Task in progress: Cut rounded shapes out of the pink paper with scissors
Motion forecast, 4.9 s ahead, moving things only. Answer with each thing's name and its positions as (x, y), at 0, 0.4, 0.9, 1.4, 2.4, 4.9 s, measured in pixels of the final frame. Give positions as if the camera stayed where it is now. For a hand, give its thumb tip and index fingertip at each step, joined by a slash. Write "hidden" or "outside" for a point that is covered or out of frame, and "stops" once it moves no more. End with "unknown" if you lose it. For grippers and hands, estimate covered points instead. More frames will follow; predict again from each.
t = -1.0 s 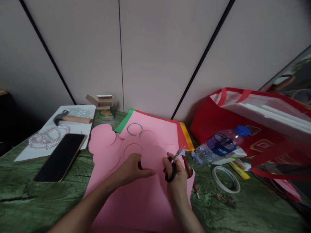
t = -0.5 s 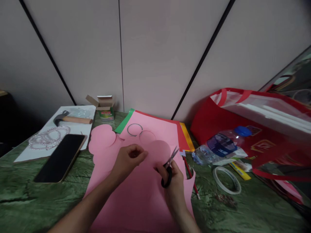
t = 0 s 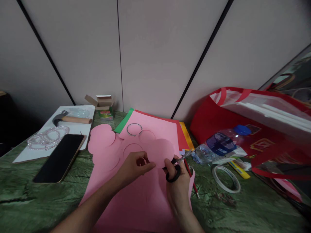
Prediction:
black-handled scissors: (175, 165) (172, 167) (171, 166) stops
pink paper circle: (161, 153) (161, 153) (152, 145) (106, 133) stops
left hand: (155, 163)/(147, 168) (151, 156)/(146, 161) (144, 148)/(139, 154) (105, 135)/(102, 135) unknown
right hand: (167, 160)/(170, 156) (161, 162)/(163, 163) (160, 161)/(164, 158) (158, 162)/(162, 158) (160, 160)/(164, 157) (164, 159)/(165, 158)

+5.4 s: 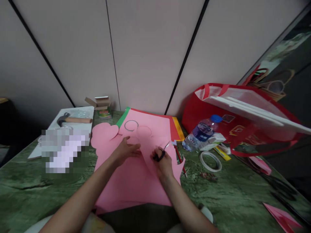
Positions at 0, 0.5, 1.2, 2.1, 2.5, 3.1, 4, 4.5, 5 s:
black-handled scissors: (161, 152) (163, 152) (158, 151) (151, 161) (163, 157) (167, 163) (150, 163) (153, 159) (151, 163)
pink paper sheet with curved cutouts: (152, 153) (151, 153) (150, 148) (147, 144) (150, 146) (140, 135) (143, 139) (142, 139) (138, 140)
left hand: (142, 145)/(130, 137) (143, 148)/(127, 142) (143, 156)/(143, 155) (137, 148)/(136, 142) unknown
right hand: (156, 147)/(158, 147) (159, 145)/(158, 143) (152, 148)/(156, 144) (144, 158)/(147, 152) (157, 153)/(161, 149) (160, 156)/(162, 153) (140, 164)/(143, 157) (144, 159)/(147, 157) (140, 165)/(143, 158)

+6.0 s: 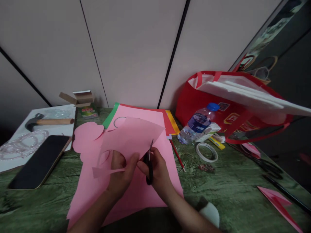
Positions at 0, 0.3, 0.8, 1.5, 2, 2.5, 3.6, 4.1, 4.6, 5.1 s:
left hand: (137, 154)/(130, 153) (137, 155)/(130, 154) (138, 155)/(131, 152) (138, 156)/(129, 157) (138, 156)/(129, 157) (138, 156)/(130, 156) (138, 157)/(128, 161) (136, 156)/(129, 156) (137, 156)/(131, 152) (137, 156)/(131, 153)

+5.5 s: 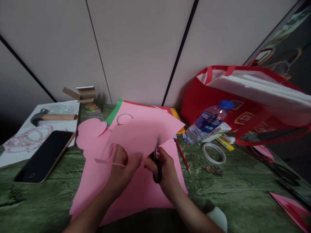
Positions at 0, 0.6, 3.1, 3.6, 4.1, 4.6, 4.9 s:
black-handled scissors: (157, 159) (156, 159) (154, 161) (153, 161) (153, 161) (153, 161) (151, 162)
pink paper sheet with curved cutouts: (141, 137) (141, 136) (138, 141) (137, 142) (137, 142) stops
left hand: (140, 154)/(133, 151) (139, 154)/(133, 144) unknown
right hand: (144, 159)/(151, 157) (144, 159)/(149, 157) (141, 161)/(145, 159) (142, 161)/(147, 161) (141, 161)/(147, 159) (141, 162)/(146, 160) (139, 164)/(145, 162)

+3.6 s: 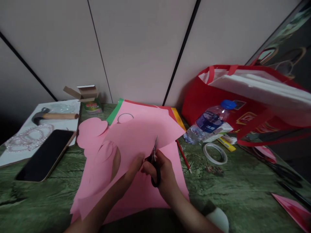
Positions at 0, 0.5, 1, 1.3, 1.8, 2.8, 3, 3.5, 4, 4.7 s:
right hand: (143, 161)/(148, 160) (143, 161)/(148, 159) (142, 161)/(147, 160) (140, 163)/(146, 161) (137, 165)/(143, 161) (139, 165)/(144, 160) (140, 164)/(144, 160) (140, 164)/(146, 157) (141, 164)/(145, 157) (137, 169)/(144, 160)

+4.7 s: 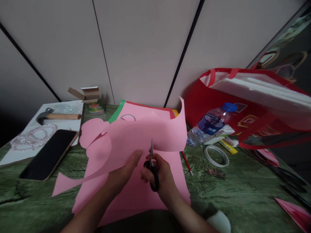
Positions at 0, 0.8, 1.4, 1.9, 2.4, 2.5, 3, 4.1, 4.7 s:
left hand: (139, 150)/(138, 156) (139, 152)/(134, 158) (138, 151)/(134, 162) (138, 150)/(133, 161) (137, 151)/(132, 163) stops

